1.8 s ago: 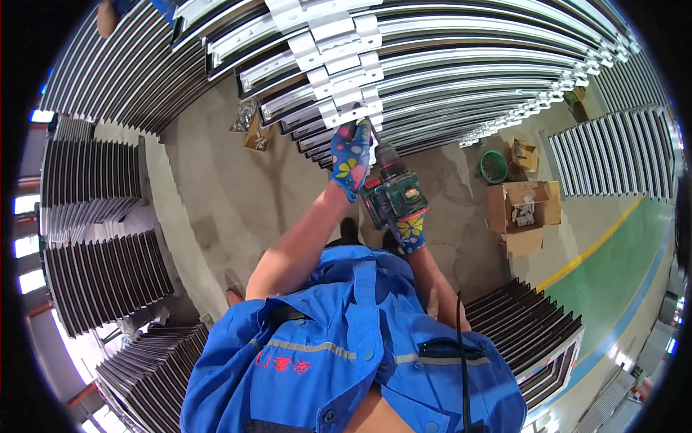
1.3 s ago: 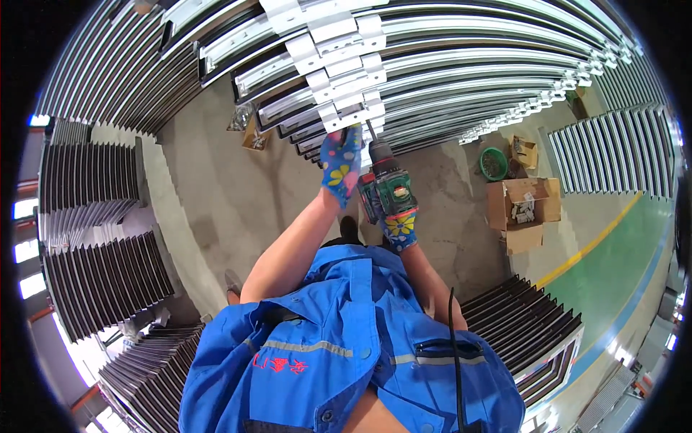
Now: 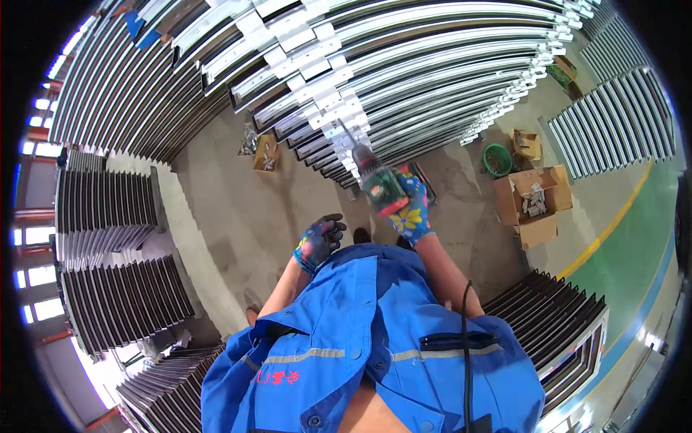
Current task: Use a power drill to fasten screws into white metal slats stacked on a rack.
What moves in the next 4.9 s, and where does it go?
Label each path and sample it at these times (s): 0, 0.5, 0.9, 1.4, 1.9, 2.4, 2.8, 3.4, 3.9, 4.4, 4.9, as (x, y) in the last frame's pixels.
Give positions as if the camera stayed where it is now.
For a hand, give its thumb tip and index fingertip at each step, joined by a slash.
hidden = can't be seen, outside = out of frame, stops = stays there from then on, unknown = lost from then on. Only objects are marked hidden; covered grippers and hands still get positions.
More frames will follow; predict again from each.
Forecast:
green and red cordless drill: (379, 185) (408, 244) (422, 249) (415, 243) (416, 259) (420, 260) (429, 245) (431, 188) (418, 180) (405, 161) (397, 151)
left hand: (333, 222)/(342, 217) (344, 211)/(349, 210) (352, 219)/(356, 217) (343, 198)/(348, 201) (346, 215)/(350, 222) (352, 210)/(357, 213) (379, 187)/(382, 189) (360, 177)/(362, 175) (329, 144)/(318, 137) (329, 129)/(323, 120) (332, 133)/(325, 125)
right hand: (406, 181)/(395, 174) (407, 256)/(406, 243) (419, 257)/(414, 254) (413, 251)/(410, 244) (425, 258)/(422, 249) (418, 274)/(412, 256) (421, 258)/(428, 241) (420, 199)/(414, 185) (401, 188)/(400, 172) (390, 171)/(387, 158) (384, 162)/(383, 150)

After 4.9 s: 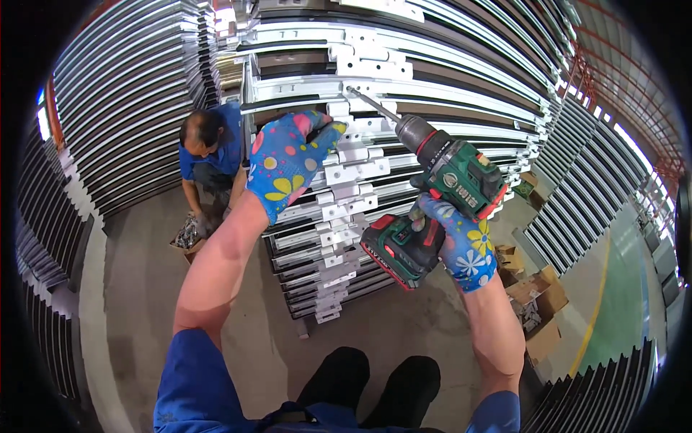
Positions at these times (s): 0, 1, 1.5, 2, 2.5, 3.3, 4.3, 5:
green and red cordless drill: (454, 176) (479, 145) (474, 146) (452, 155) (452, 156) (458, 155) (409, 299) (412, 303)
left hand: (339, 133)/(326, 127) (347, 137)/(335, 140) (343, 134)/(337, 135) (341, 135)/(334, 123) (340, 128)/(330, 125) (343, 130)/(331, 126) (336, 342)/(338, 349) (356, 304)/(366, 312)
right hand: (427, 202)/(422, 182) (453, 181)/(450, 166) (450, 184)/(448, 162) (428, 190)/(423, 159) (423, 203)/(419, 178) (427, 196)/(424, 175) (425, 313)/(417, 288) (414, 332)/(412, 309)

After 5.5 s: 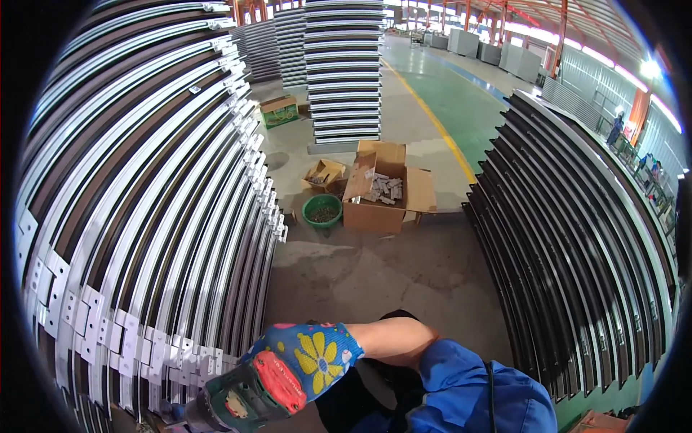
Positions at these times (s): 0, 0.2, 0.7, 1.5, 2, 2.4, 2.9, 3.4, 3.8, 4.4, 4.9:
green and red cordless drill: (247, 395) (236, 402) (261, 386) (172, 255) (119, 245) (64, 218) (90, 212) (85, 215) (84, 217) (86, 229) (286, 322)
right hand: (281, 401)/(269, 391) (274, 412)/(267, 398) (287, 399)/(265, 388) (181, 312)/(157, 283) (128, 293)/(113, 270) (90, 275)/(80, 255) (108, 269)/(104, 252) (103, 272)/(99, 255) (106, 275)/(98, 257) (111, 277)/(88, 252) (310, 292)/(267, 297)

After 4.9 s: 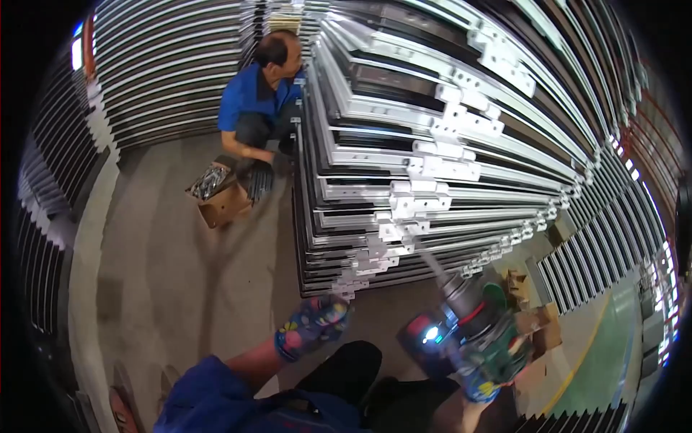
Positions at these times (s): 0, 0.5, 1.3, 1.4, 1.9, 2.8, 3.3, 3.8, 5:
green and red cordless drill: (483, 333) (433, 358) (441, 380) (441, 379) (506, 300) (500, 255) (504, 249) (547, 224) (539, 227)
left hand: (333, 307)/(339, 307) (325, 264)/(325, 270) (367, 266)/(362, 270) (370, 262)/(366, 269) (379, 175)/(384, 176) (417, 158)/(408, 153) (423, 161)/(413, 152) (427, 166)/(415, 148) (428, 163)/(415, 151)
right hand: (516, 342)/(500, 314) (415, 362)/(416, 349) (429, 379)/(438, 365) (430, 375)/(440, 361) (462, 302)/(475, 280) (460, 263)/(470, 250) (464, 259)/(472, 245) (506, 247)/(512, 232) (497, 247)/(502, 234)

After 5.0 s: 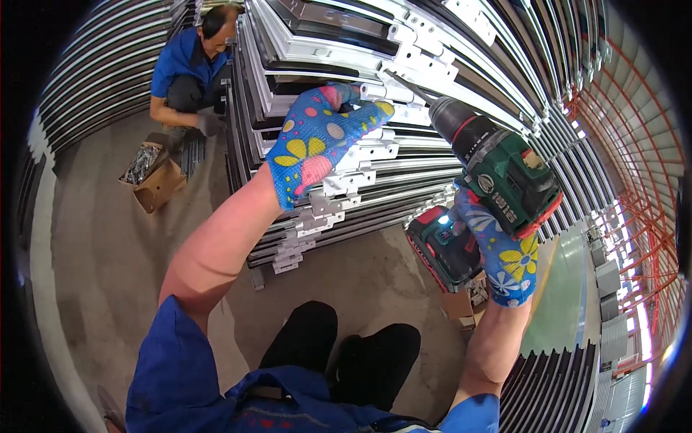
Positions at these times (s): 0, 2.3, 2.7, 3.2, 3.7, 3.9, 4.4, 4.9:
green and red cordless drill: (505, 179) (436, 230) (417, 272) (452, 279) (468, 281) (474, 293) (467, 272) (464, 271)
left hand: (386, 112)/(369, 101) (279, 253)/(281, 234) (305, 313)/(313, 310) (345, 262)/(355, 272) (355, 219)/(356, 206) (342, 170)/(342, 154) (398, 153)/(395, 154) (410, 117)/(407, 111)
right hand: (462, 198)/(466, 185) (459, 246)/(440, 213) (428, 295)/(426, 272) (456, 305)/(454, 290) (461, 314)/(463, 283) (450, 317)/(466, 291) (435, 279)/(463, 253) (431, 287)/(443, 268)

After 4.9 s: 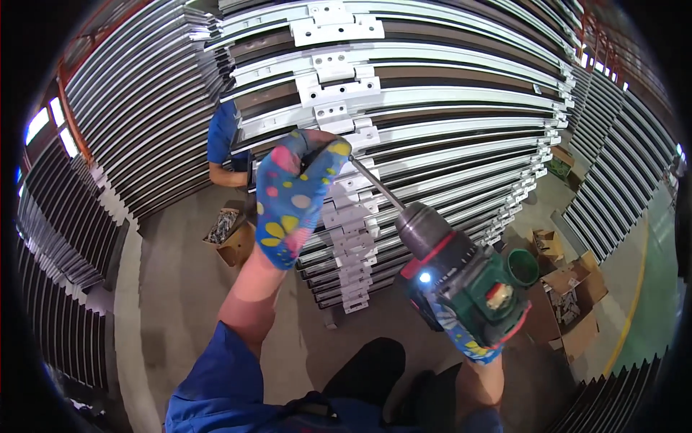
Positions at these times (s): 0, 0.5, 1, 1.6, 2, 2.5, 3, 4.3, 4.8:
green and red cordless drill: (474, 287) (444, 211) (448, 206) (455, 180) (470, 166) (477, 183) (442, 202) (457, 283) (452, 250)
left hand: (336, 147)/(339, 142) (360, 163)/(352, 137) (348, 238)/(350, 207) (351, 348)/(359, 347) (356, 359)/(363, 362) (351, 348)/(359, 352) (351, 349)/(358, 350) (296, 201)/(315, 211) (331, 200)/(327, 192)
right hand: (439, 308)/(439, 286) (418, 232)/(419, 217) (421, 216)/(421, 211) (422, 210)/(426, 198) (437, 203)/(439, 186) (435, 210)/(441, 197) (427, 215)/(426, 193) (417, 314)/(423, 282) (417, 265)/(424, 245)

